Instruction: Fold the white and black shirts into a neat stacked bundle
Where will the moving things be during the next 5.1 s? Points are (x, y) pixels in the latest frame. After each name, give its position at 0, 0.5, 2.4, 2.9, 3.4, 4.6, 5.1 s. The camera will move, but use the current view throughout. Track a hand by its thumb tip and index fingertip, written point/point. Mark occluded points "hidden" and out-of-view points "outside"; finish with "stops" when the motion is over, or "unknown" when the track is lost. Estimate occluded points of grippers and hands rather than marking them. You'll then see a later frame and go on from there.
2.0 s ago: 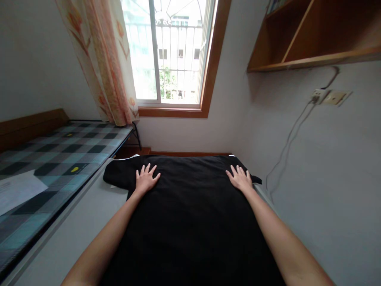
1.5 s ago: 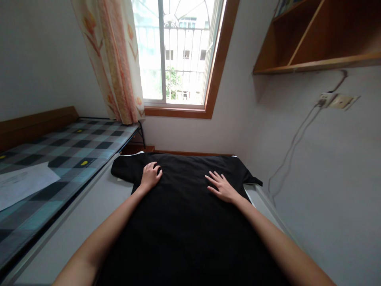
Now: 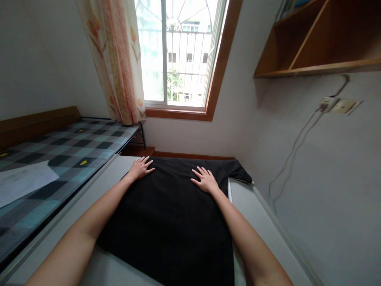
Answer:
black T-shirt: (176, 203) (171, 208) (156, 216) (156, 216) (160, 216) (164, 204) (168, 195)
white T-shirt: (230, 195) (232, 198) (232, 174) (243, 190) (246, 205) (244, 201) (238, 198)
left hand: (154, 169)/(153, 162) (150, 177)/(147, 169) (95, 191)/(95, 187) (90, 189)/(89, 188) (112, 176)/(112, 169) (138, 175)/(132, 167) (139, 163)/(134, 162)
right hand: (191, 180)/(193, 170) (192, 183)/(193, 173) (174, 220)/(180, 202) (201, 182)/(203, 176) (215, 211)/(220, 197) (199, 184)/(203, 175) (197, 173)/(202, 165)

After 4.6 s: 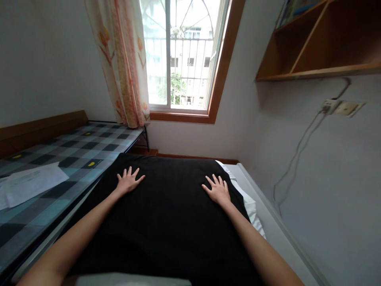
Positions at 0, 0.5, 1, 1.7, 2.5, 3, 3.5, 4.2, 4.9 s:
black T-shirt: (170, 205) (173, 196) (175, 196) (174, 198) (174, 194) (174, 192) (174, 191) stops
white T-shirt: (249, 203) (242, 199) (243, 206) (244, 206) (241, 202) (238, 197) (238, 195) stops
left hand: (144, 176)/(138, 168) (145, 164)/(140, 163) (150, 182)/(146, 175) (149, 188)/(147, 180) (154, 186)/(151, 175) (154, 183)/(151, 174) unknown
right hand: (203, 185)/(207, 176) (201, 175)/(206, 167) (204, 179)/(206, 173) (206, 193)/(208, 184) (204, 189)/(207, 180) (205, 187)/(207, 179) unknown

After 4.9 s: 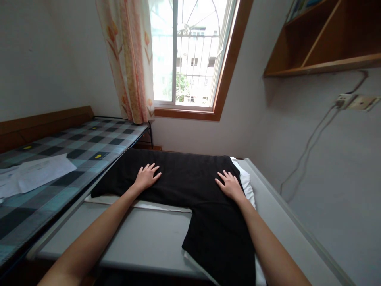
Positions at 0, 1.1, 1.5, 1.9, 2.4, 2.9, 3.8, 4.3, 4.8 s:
white T-shirt: (246, 184) (260, 262) (260, 262) (260, 262) (260, 262) (260, 262) (260, 261) (259, 265) (222, 235)
left hand: (160, 173)/(159, 167) (148, 172)/(146, 167) (150, 176)/(149, 168) (150, 173)/(150, 169) (152, 177)/(154, 174) (190, 203)/(195, 199) (178, 175)/(176, 168) (159, 169)/(155, 162) (158, 168)/(154, 162)
right hand: (216, 179)/(219, 173) (221, 181)/(221, 172) (226, 183)/(227, 177) (232, 178)/(230, 177) (230, 182)/(228, 181) (231, 181)/(228, 181) (228, 177)/(226, 173) (224, 179)/(225, 175) (224, 180)/(224, 175)

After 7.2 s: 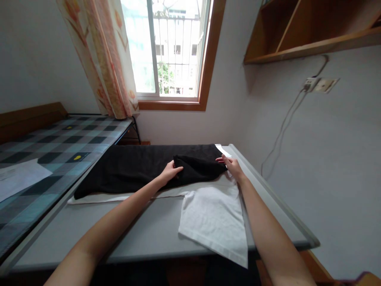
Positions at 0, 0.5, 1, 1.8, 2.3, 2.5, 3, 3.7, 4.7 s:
black T-shirt: (162, 165) (158, 167) (156, 167) (157, 168) (160, 166) (160, 166) (160, 166) (164, 169) (159, 174)
left hand: (186, 167)/(183, 163) (183, 169)/(183, 163) (176, 166)/(176, 159) (183, 168)/(186, 166) (191, 186)/(195, 173) (191, 186)/(195, 174) (191, 186)/(195, 173) (159, 168)/(157, 159) (144, 176)/(140, 165)
right hand: (220, 156)/(215, 161) (216, 166)/(212, 163) (213, 166)/(211, 163) (214, 167)/(213, 165) (214, 169)/(214, 167) (217, 161)/(217, 162) (197, 170)/(196, 163) (199, 170)/(200, 161) (202, 180)/(203, 170)

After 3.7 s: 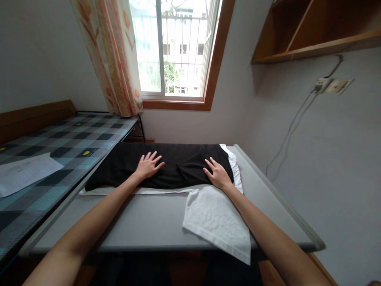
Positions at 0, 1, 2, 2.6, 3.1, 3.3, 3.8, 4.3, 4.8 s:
left hand: (164, 165)/(162, 157) (149, 172)/(146, 161) (154, 177)/(155, 170) (132, 185)/(126, 186) (106, 193)/(107, 194) (105, 193)/(112, 182) (106, 191)/(119, 180) (112, 191)/(130, 176) (113, 193)/(130, 179)
right hand: (203, 169)/(204, 160) (206, 178)/(207, 169) (217, 177)/(216, 172) (227, 191)/(221, 182) (233, 186)/(224, 182) (232, 185)/(224, 183) (234, 188)/(222, 179) (230, 185)/(218, 174) (231, 187)/(219, 177)

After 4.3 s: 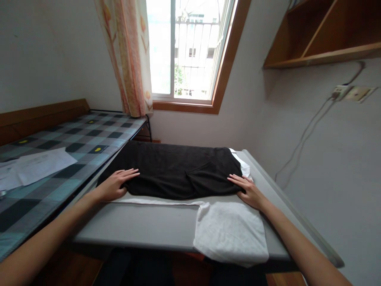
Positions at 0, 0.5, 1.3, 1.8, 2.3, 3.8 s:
left hand: (123, 187)/(140, 174) (124, 189)/(139, 177) (101, 174)/(103, 171) (118, 158)/(114, 155) (119, 158)/(117, 155) (138, 158)/(138, 156)
right hand: (239, 191)/(227, 179) (240, 192)/(227, 182) (245, 177)/(240, 175) (227, 166)/(234, 168) (227, 160)/(228, 164) (216, 161)/(216, 162)

